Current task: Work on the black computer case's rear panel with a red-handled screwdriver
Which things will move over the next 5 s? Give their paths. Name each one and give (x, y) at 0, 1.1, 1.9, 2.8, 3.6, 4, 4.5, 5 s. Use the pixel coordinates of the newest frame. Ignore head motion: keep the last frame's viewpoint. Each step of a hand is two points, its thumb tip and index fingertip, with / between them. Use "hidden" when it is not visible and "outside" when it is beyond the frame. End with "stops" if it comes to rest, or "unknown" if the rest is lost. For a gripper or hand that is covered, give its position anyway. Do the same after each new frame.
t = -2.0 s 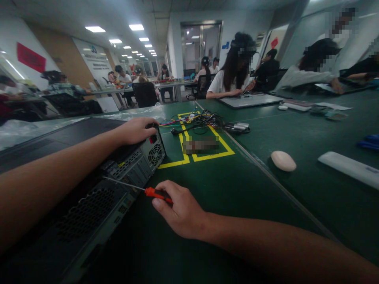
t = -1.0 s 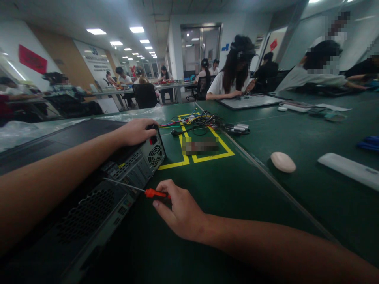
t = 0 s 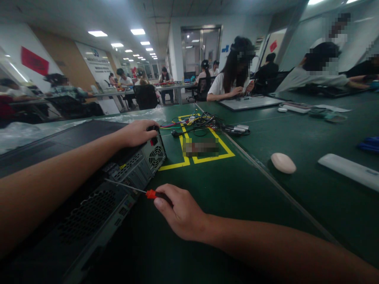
right hand: (155, 200)/(153, 198) (154, 204)/(155, 197) (154, 203)/(152, 193) (155, 204)/(155, 197) (155, 201)/(154, 195) (157, 203)/(159, 196) (156, 201)/(158, 197) (152, 211)/(156, 198)

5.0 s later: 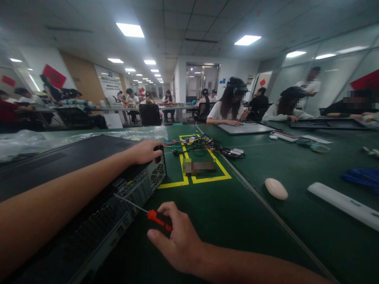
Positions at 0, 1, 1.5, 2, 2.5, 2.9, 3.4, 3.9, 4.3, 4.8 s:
right hand: (151, 230)/(156, 217) (155, 223)/(157, 219) (155, 222)/(155, 217) (156, 224)/(158, 217) (155, 224)/(157, 216) (155, 221)/(156, 215) (155, 220)/(156, 214) (153, 223)/(157, 210) (155, 221)/(158, 214) (156, 220)/(158, 213)

